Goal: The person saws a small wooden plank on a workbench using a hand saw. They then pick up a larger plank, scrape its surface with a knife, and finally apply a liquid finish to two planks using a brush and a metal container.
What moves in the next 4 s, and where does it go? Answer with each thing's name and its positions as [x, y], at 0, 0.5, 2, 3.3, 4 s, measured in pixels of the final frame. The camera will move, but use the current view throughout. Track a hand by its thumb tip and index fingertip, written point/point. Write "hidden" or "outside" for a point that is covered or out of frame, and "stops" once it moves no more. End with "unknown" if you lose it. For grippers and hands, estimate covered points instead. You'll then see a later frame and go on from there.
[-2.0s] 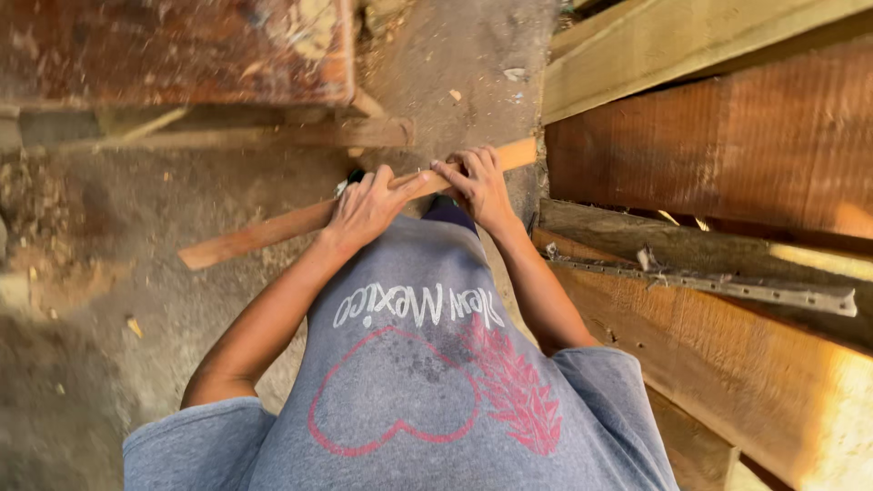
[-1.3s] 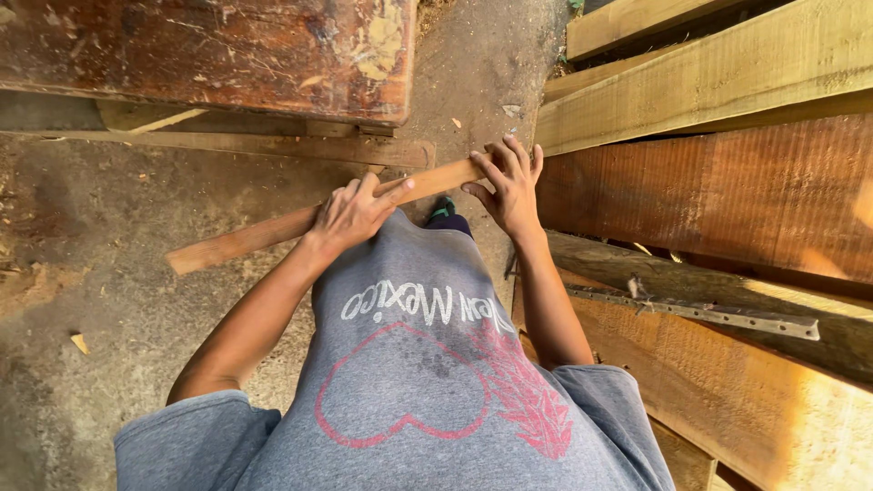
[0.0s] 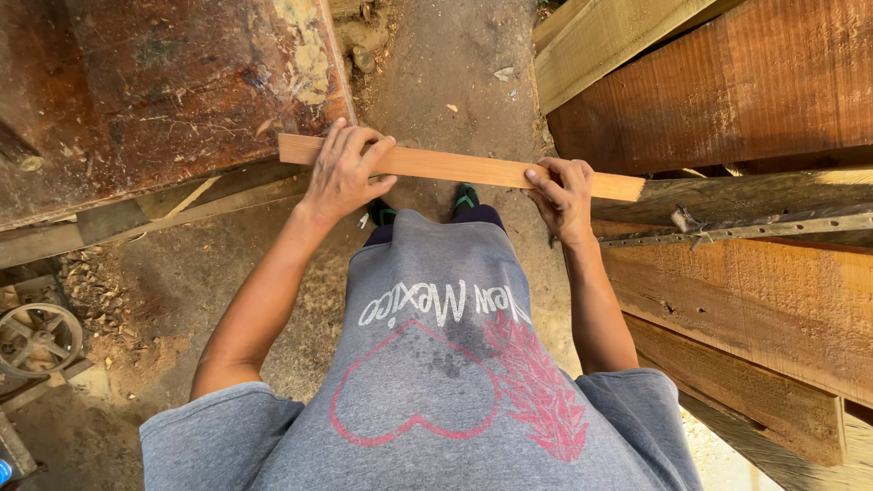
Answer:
long thin reddish wooden strip: [460, 168] [487, 169] [268, 255] [401, 166] [418, 157]
hand saw with yellow handle: hidden hidden outside [501, 309] [490, 218]
left hand: [392, 179]/[390, 141] [432, 175]/[431, 145] [264, 267]/[256, 243] [378, 188]/[383, 179] [389, 162]/[394, 142]
right hand: [520, 190]/[528, 172] [545, 195]/[565, 163] outside [459, 348]/[466, 347] [469, 269]/[476, 270]

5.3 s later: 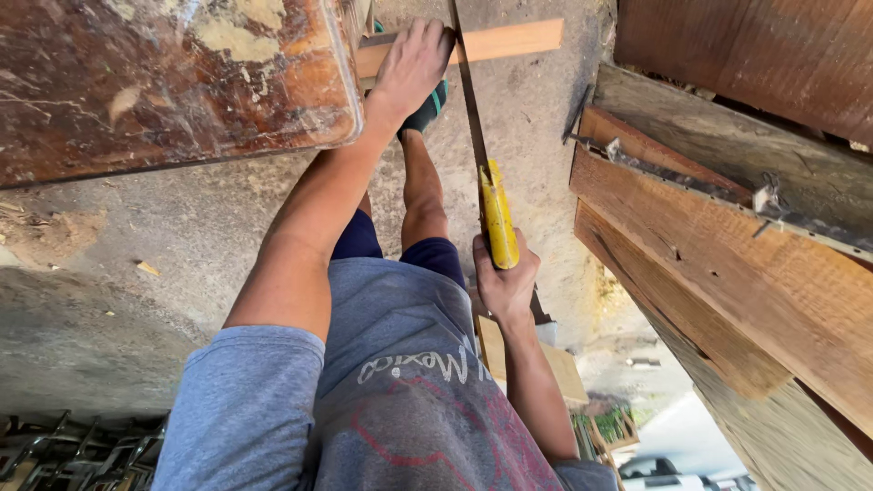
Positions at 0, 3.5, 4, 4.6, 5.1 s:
long thin reddish wooden strip: [443, 46] hidden [462, 44] [449, 38] [401, 49]
hand saw with yellow handle: [483, 157] [479, 94] [485, 75] [487, 192] [530, 201]
right hand: [480, 238]/[489, 233] [471, 166]/[475, 168] [471, 171]/[479, 164] [474, 242]/[481, 226] [518, 279]/[523, 278]

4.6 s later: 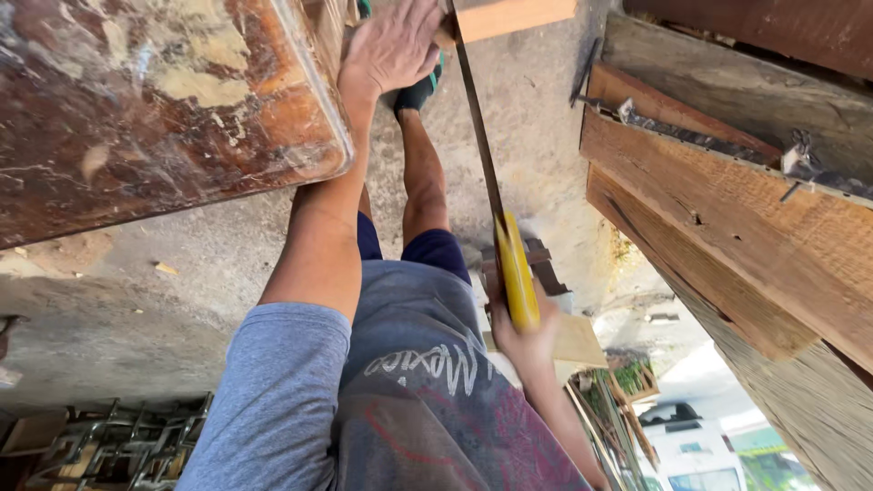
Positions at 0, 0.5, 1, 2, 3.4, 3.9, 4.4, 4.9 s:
long thin reddish wooden strip: [443, 25] [392, 42] [441, 28] [447, 38] [447, 50] [442, 46] [439, 34] [441, 37]
hand saw with yellow handle: [496, 198] [542, 193] [590, 200] [493, 146] [484, 123] [497, 201] [498, 216] [491, 177]
left hand: [437, 46]/[431, 5] [488, 36]/outside [381, 66]/[383, 41] [425, 57]/[420, 20] [436, 62]/[434, 26] [433, 50]/[430, 13] [431, 56]/[427, 19] [433, 51]/[426, 19]
right hand: [486, 251]/[492, 233] [534, 276]/[539, 274] [565, 292]/[562, 301] [494, 251]/[500, 244] [483, 213]/[489, 211] [497, 262]/[509, 235] [492, 276]/[499, 250] [489, 245]/[496, 238]

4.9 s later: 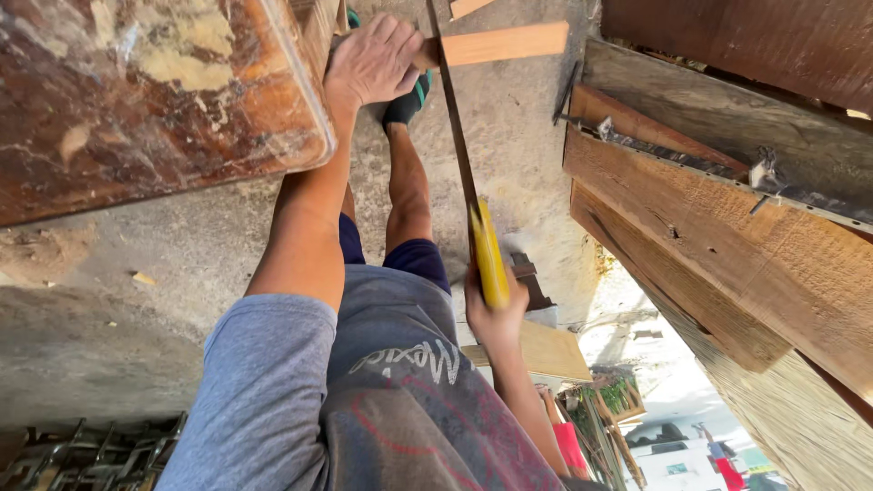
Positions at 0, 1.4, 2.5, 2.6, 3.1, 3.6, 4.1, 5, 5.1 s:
long thin reddish wooden strip: [423, 55] [373, 155] [499, 81] [514, 48] [442, 43] outside [457, 6] outside outside
hand saw with yellow handle: [469, 184] outside hidden hidden hidden hidden hidden hidden hidden
short reddish wooden piece: [469, 7] [469, 7] [469, 7] [469, 7] outside outside outside outside outside
short reddish wooden piece: hidden [468, 6] [468, 6] [468, 6] [477, 15] outside hidden hidden hidden
left hand: [416, 68]/[408, 38] [386, 166]/[369, 130] [508, 93]/[491, 65] [511, 67]/[499, 39] [479, 9]/outside outside outside outside outside
right hand: [467, 249]/[474, 243] outside outside outside outside outside outside outside outside

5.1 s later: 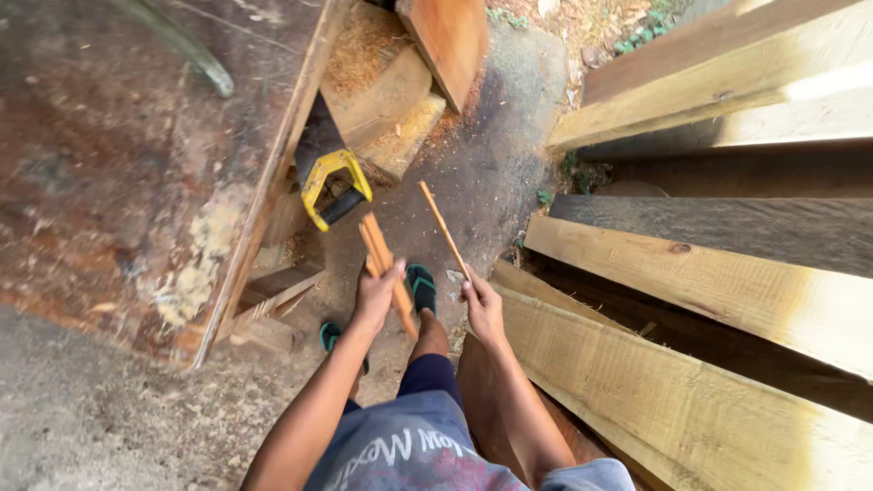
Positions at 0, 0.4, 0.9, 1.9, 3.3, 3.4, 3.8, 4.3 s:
long thin reddish wooden strip: [390, 276] [348, 276] [226, 412] [193, 208] hidden hidden hidden hidden
short reddish wooden piece: [446, 232] [390, 282] [246, 421] [139, 206] hidden hidden hidden hidden
left hand: [400, 265]/[394, 261] [352, 265]/[345, 257] [227, 401]/[222, 394] [169, 425]/[174, 408] outside outside outside outside
right hand: [464, 283]/[465, 266] [447, 321]/[447, 302] [318, 422]/[324, 409] [227, 238]/[227, 214] unknown

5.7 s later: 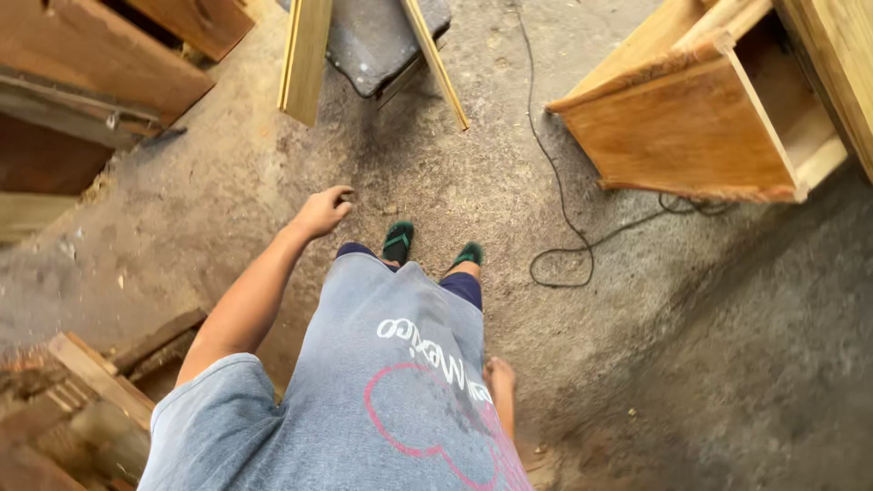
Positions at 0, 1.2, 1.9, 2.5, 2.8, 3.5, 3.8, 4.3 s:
large pale wooden plank: [431, 57] [431, 57] [431, 57] [428, 31] [422, 17] [420, 11] [436, 43] [475, 167]
left hand: [346, 211]/[347, 197] [397, 257]/[383, 255] [433, 68]/[428, 67] [450, 68]/[444, 73] [447, 67]/[444, 71] [451, 57]/[433, 65] [445, 58]/[438, 60] [485, 184]/[480, 187]
right hand: [493, 354]/[490, 352] [573, 143]/[571, 143] [551, 57]/[548, 58] [565, 55]/[565, 58] [561, 54]/[559, 56] [563, 53]/[562, 57] [562, 47]/[560, 50] [482, 92]/[448, 87]

